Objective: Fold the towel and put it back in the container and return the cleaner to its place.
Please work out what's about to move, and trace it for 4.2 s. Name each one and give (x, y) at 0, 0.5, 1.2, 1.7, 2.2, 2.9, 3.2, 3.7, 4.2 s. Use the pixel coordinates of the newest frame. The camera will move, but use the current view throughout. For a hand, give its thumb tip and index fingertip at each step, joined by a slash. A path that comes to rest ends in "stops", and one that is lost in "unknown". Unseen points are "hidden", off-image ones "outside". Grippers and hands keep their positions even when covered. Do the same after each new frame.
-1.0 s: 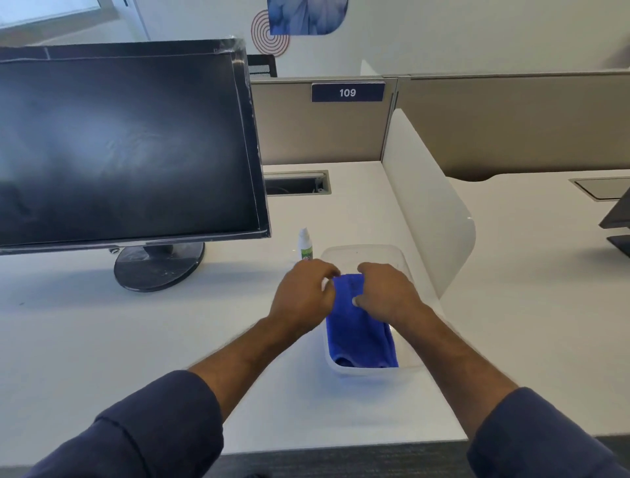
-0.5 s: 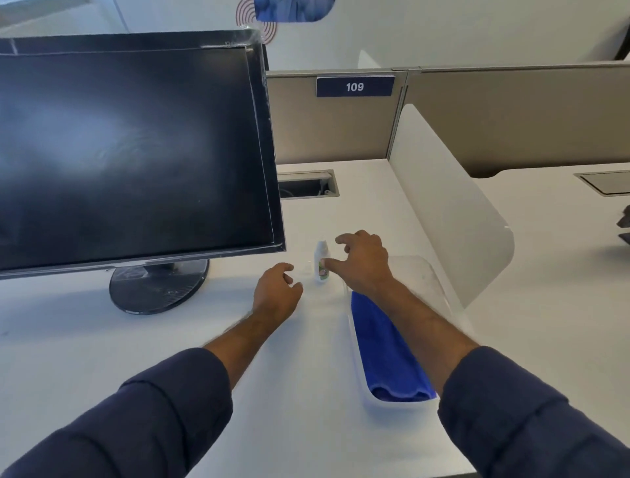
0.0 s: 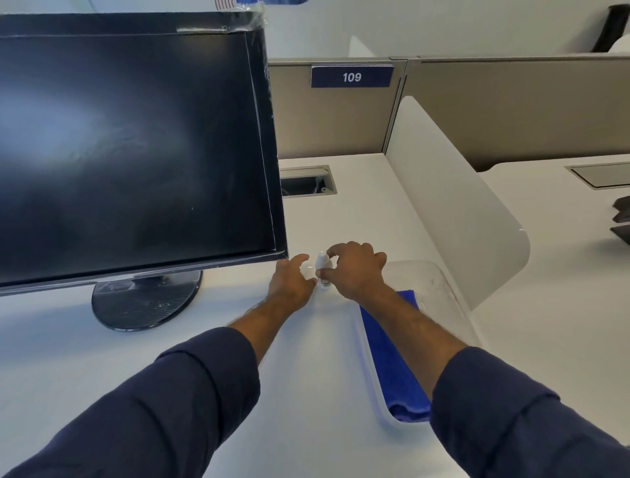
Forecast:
small white spray bottle: (323, 267) (340, 255) (337, 311) (316, 323) (315, 336) (390, 303) (434, 304) (444, 316) (427, 285)
small clear bottle cap: (308, 270) (301, 280) (259, 299) (281, 301) (287, 306) (388, 260) (441, 272) (455, 304) hidden
left hand: (316, 275)/(306, 257) (306, 280)/(301, 276) (259, 295)/(256, 285) (271, 298)/(272, 284) (278, 297)/(280, 285) (281, 326)/(263, 303) (283, 351)/(255, 317) stops
right hand: (316, 265)/(327, 251) (332, 251)/(344, 244) (326, 310)/(336, 299) (302, 335)/(307, 311) (303, 325)/(297, 315) (382, 297)/(394, 275) (429, 300)/(440, 292) (442, 319)/(448, 306) (427, 280)/(435, 259)

